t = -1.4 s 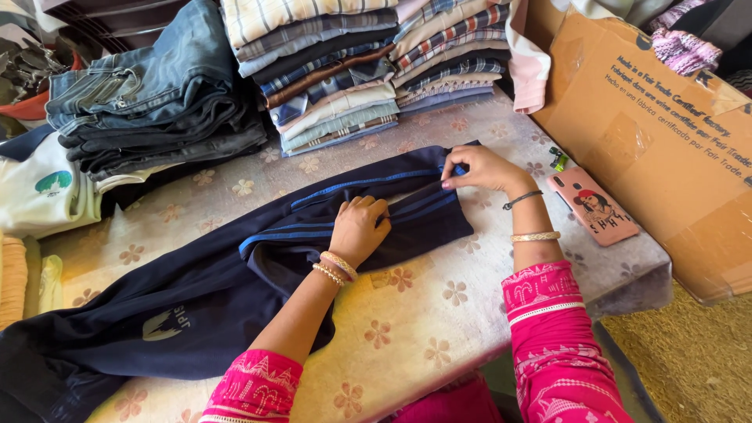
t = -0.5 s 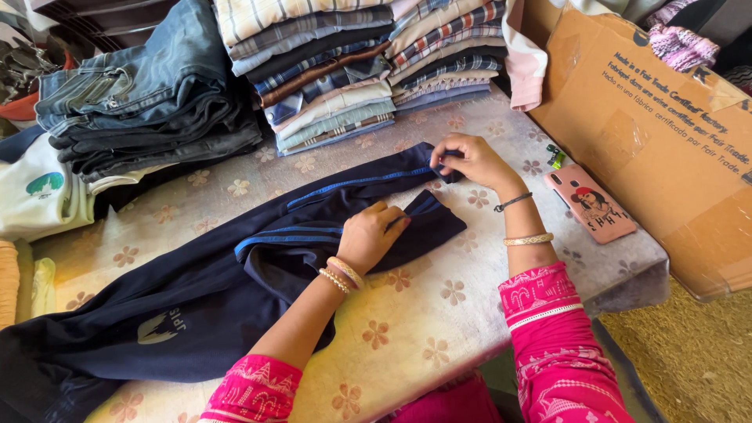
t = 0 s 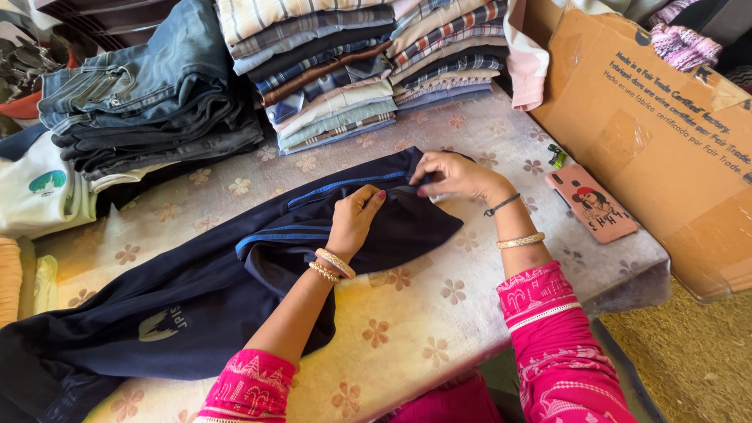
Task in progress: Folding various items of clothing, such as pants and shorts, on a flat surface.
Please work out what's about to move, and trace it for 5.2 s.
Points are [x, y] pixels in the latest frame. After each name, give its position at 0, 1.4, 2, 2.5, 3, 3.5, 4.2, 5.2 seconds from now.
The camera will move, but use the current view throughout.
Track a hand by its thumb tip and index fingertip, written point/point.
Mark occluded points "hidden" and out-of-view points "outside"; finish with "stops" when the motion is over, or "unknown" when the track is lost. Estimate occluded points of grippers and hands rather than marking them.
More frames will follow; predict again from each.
navy track pants with blue stripes: [239, 280] [235, 281] [307, 275] [301, 277] [301, 276] [306, 280] [311, 280] [312, 265]
left hand: [383, 194]/[381, 198] [395, 209]/[380, 183] [276, 279]/[279, 253] [255, 264]/[244, 263] [253, 266]/[240, 264] [230, 256]/[220, 257] [345, 244]/[327, 228] [301, 214]/[296, 201]
right hand: [419, 199]/[413, 189] [438, 152]/[443, 143] [543, 115]/[546, 116] [545, 118]/[547, 118] [550, 120]/[552, 120] [554, 122]/[557, 121] [562, 116]/[564, 117] [533, 109]/[543, 107]

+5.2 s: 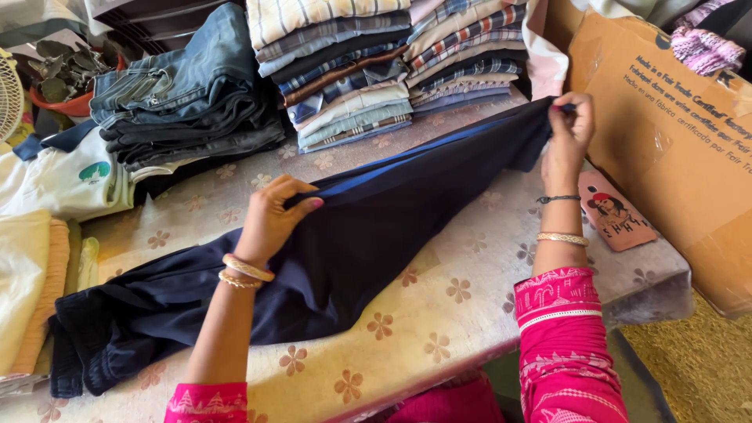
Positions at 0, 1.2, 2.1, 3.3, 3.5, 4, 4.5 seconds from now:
navy track pants with blue stripes: [329, 253] [328, 252] [350, 245] [389, 230] [383, 218] [335, 234] [342, 248]
left hand: [321, 203]/[316, 191] [309, 197]/[295, 185] [313, 244]/[315, 208] [267, 266]/[267, 253] [239, 255]/[228, 242] [79, 283]/[65, 275] [145, 247]/[130, 228]
right hand: [556, 107]/[565, 104] [533, 114]/[550, 112] [433, 165]/[435, 156] [483, 122]/[497, 121] [486, 123]/[500, 122] [502, 140]/[516, 130] [421, 166]/[426, 158]

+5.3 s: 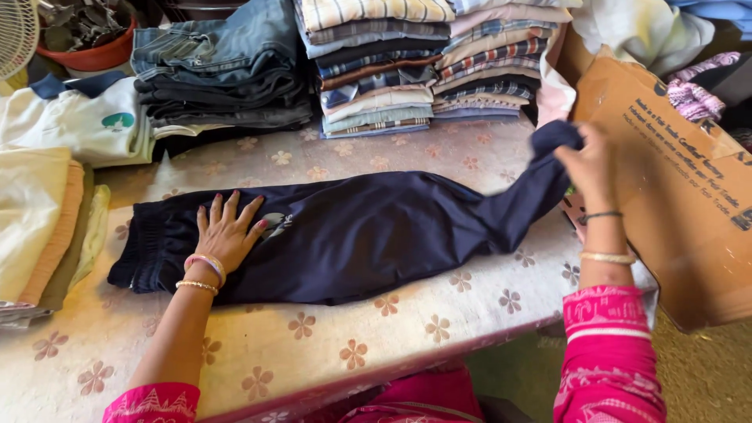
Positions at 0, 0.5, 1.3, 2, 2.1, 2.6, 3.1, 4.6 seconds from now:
navy track pants with blue stripes: [358, 235] [362, 233] [357, 236] [365, 232] [360, 229] [368, 231] [371, 232] [375, 236]
left hand: [265, 224]/[260, 197] [260, 218]/[256, 195] [290, 215]/[279, 205] [347, 294]/[346, 280] [346, 294]/[341, 282] [216, 204]/[212, 198] [216, 209]/[212, 197] [256, 224]/[252, 219]
right hand: [554, 152]/[559, 132] [521, 198]/[530, 184] [461, 239]/[466, 234] [307, 190]/[311, 179] [309, 186]/[312, 174] [303, 219]/[320, 207] stops

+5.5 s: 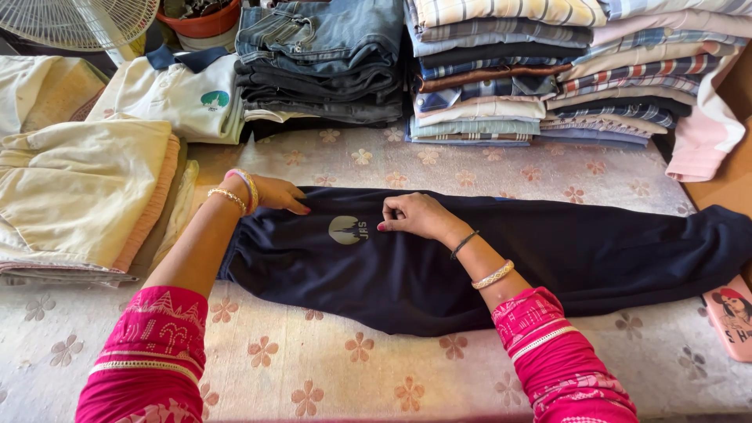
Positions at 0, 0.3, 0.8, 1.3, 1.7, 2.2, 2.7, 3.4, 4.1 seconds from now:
left hand: [309, 215]/[293, 206] [297, 209]/[295, 201] [300, 195]/[290, 189] [289, 177]/[283, 174] [265, 190]/[260, 181] [242, 228]/[220, 195] [247, 227]/[206, 222] [271, 226]/[244, 194] [276, 208]/[271, 195]
right hand: [379, 231]/[393, 221] [380, 232]/[392, 222] [394, 194]/[407, 191] [427, 212]/[434, 191] [433, 208]/[447, 193] [430, 205]/[446, 191] [416, 244]/[431, 227] [415, 247]/[430, 230] [413, 253]/[426, 235]

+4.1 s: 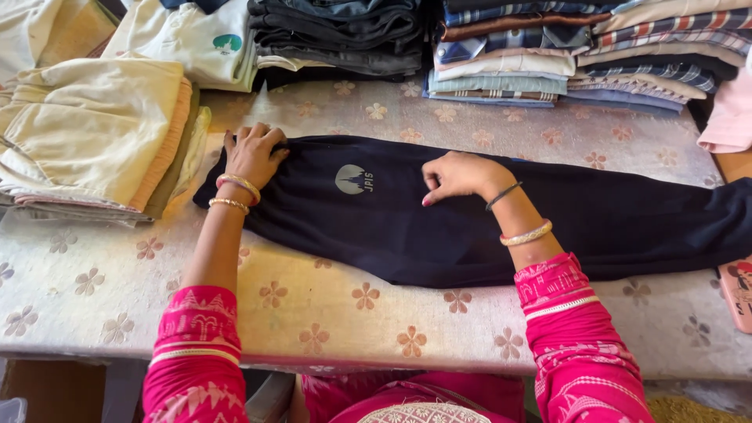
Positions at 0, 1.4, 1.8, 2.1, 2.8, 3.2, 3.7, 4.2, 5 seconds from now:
navy track pants with blue stripes: [452, 221] [467, 213] [467, 214] [455, 213] [445, 220] [430, 213] [431, 212] [430, 212] [397, 211]
left hand: [288, 155]/[284, 142] [384, 220]/[397, 189] [384, 219]/[396, 188] [383, 218]/[395, 186] [384, 214]/[391, 179] [384, 214]/[391, 178] [382, 214]/[389, 179] [381, 212]/[388, 178] [374, 187]/[382, 167]
right hand: [424, 205]/[438, 188] [435, 253]/[432, 240] [428, 271]/[417, 254] [414, 275]/[400, 252] [598, 216]/[606, 216] [704, 233]/outside [737, 211]/outside [735, 214]/outside [431, 278]/[412, 262]

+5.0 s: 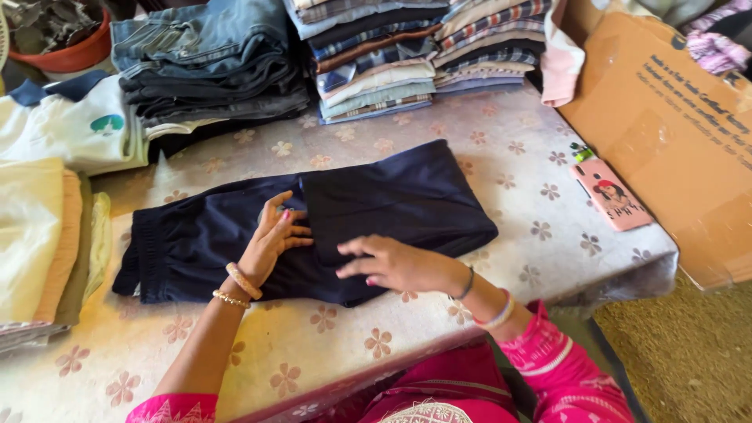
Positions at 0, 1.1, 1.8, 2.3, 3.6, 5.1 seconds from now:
left hand: [289, 215]/[292, 195] [354, 207]/[327, 159] [332, 215]/[320, 182] [342, 222]/[343, 169] [406, 161]/[394, 87] [362, 199]/[353, 142]
right hand: [366, 279]/[343, 270] [473, 230]/[467, 211] [472, 235]/[469, 209] [477, 234]/[471, 205] [397, 164]/[400, 127] [423, 202]/[430, 175]

